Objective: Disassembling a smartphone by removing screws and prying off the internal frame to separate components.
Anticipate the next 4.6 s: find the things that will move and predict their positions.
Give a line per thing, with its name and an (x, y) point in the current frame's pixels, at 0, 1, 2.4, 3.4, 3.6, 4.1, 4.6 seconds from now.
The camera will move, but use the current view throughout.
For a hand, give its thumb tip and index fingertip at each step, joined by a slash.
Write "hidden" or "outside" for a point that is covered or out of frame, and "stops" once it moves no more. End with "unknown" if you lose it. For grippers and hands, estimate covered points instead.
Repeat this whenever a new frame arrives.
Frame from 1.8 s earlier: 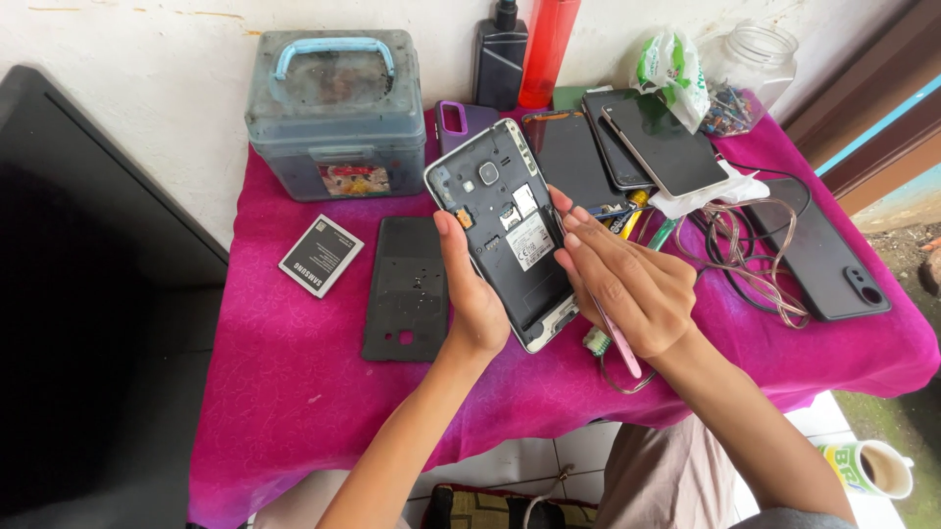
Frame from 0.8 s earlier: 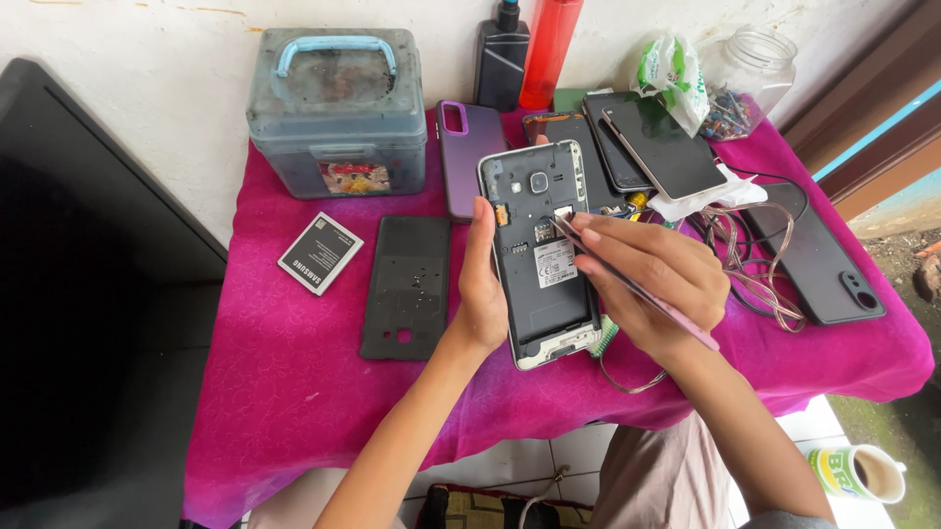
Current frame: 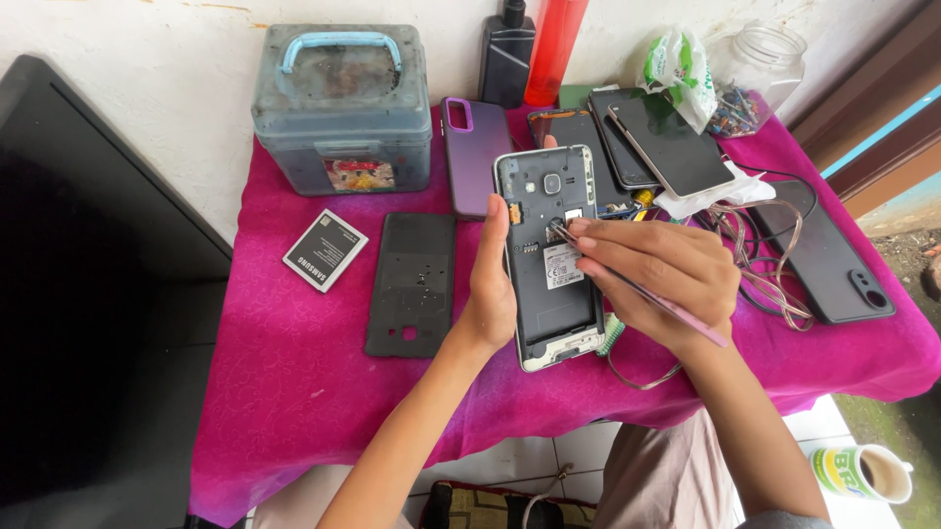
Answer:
opened smartphone with exposed frame: (550, 257) (541, 235) (556, 240) (549, 238) (546, 238) (545, 238) (541, 232)
pink tweezers: (644, 289) (642, 251) (649, 363) (592, 383) (638, 345) (584, 385) (667, 315)
left hand: (493, 181)/(584, 171) (533, 237)/(544, 180) (611, 278)/(522, 207) (615, 286)/(513, 201) (599, 267)/(521, 200) (602, 254)/(515, 200) (575, 262)/(501, 184)
right hand: (582, 253)/(579, 254) (594, 232)/(574, 215) (590, 332)/(572, 311) (548, 343)/(543, 320) (590, 332)/(565, 302) (541, 335)/(537, 319) (636, 303)/(602, 263)

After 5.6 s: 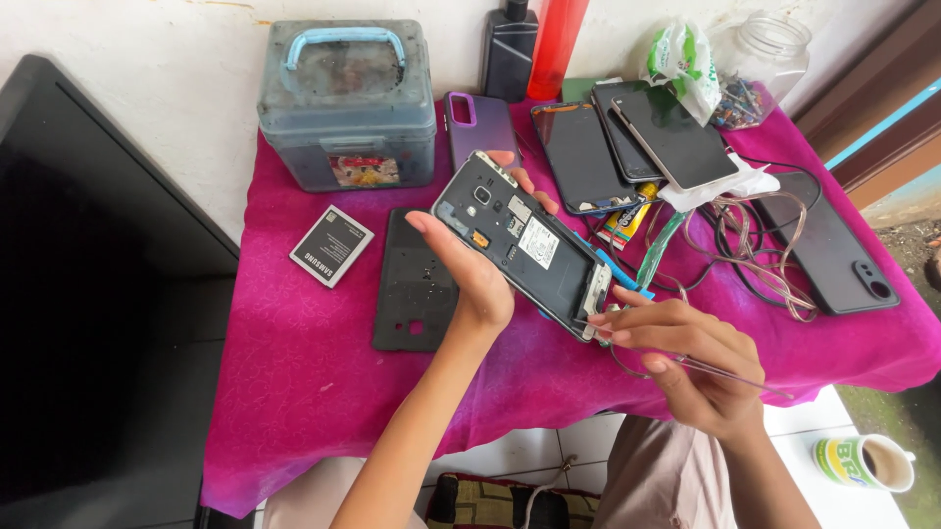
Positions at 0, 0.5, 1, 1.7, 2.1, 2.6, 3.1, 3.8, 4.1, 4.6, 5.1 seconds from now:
opened smartphone with exposed frame: (520, 244) (524, 248) (517, 244) (522, 250) (516, 248) (521, 250) (515, 247) (599, 273) (593, 226) (553, 261) (560, 273)
pink tweezers: (684, 360) (680, 371) (637, 431) (639, 322) (614, 330) (593, 357) (602, 334) (723, 262) (652, 183) (613, 161) (595, 167)
left hand: (409, 215)/(512, 165) (413, 202)/(525, 165) (399, 206)/(514, 168) (417, 216)/(539, 171) (420, 225)/(536, 172) (414, 219)/(537, 175) (414, 223)/(532, 172) (671, 343)/(668, 207) (646, 195)/(622, 111) (513, 142)/(602, 165) (522, 150)/(618, 207)
right hand: (650, 356)/(618, 342) (631, 376)/(601, 355) (589, 393)/(581, 371) (594, 317)/(584, 297) (571, 322)/(563, 302) (550, 335)/(547, 312) (563, 311)/(556, 300) (685, 248)/(653, 248) (638, 212)/(653, 175) (622, 193)/(619, 178) (615, 246)/(598, 254)

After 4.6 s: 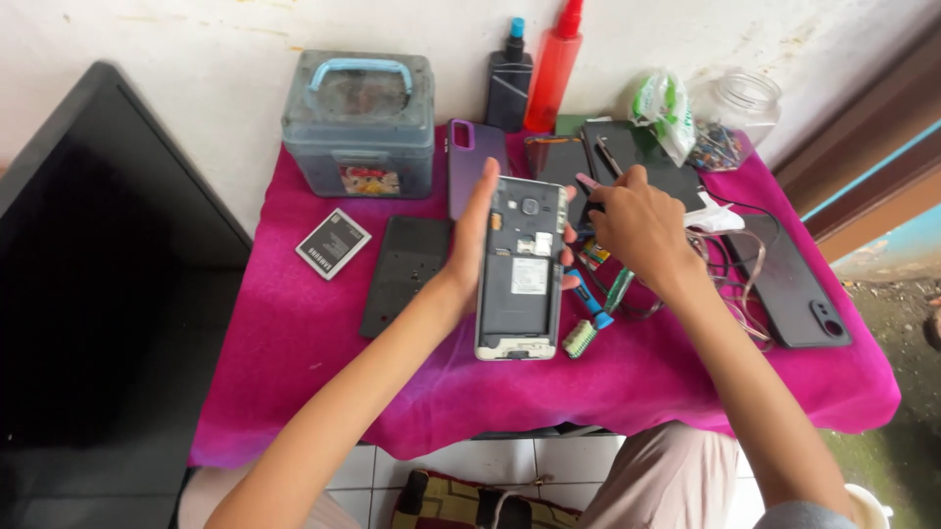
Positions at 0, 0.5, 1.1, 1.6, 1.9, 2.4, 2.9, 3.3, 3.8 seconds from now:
opened smartphone with exposed frame: (522, 267) (525, 277) (517, 262) (512, 244) (540, 228) (543, 280) (528, 198) (519, 229) (518, 228)
blue screwdriver: (587, 297) (587, 297) (602, 258) (603, 227) (642, 204) (619, 235) (641, 202) (594, 241) (594, 242)
left hand: (493, 161)/(572, 188) (499, 168)/(581, 225) (464, 168)/(546, 182) (424, 194)/(480, 155) (471, 199)/(445, 173) (503, 385)/(511, 372) (529, 330)/(522, 169) (538, 280)/(526, 190) (533, 264)/(525, 193)
right hand: (597, 217)/(597, 204) (582, 261)/(566, 267) (598, 250)/(578, 238) (561, 225)/(554, 244) (574, 205)/(570, 224) (567, 249)/(575, 265) (568, 199)/(568, 206) (556, 216)/(558, 200) (560, 219)/(565, 203)

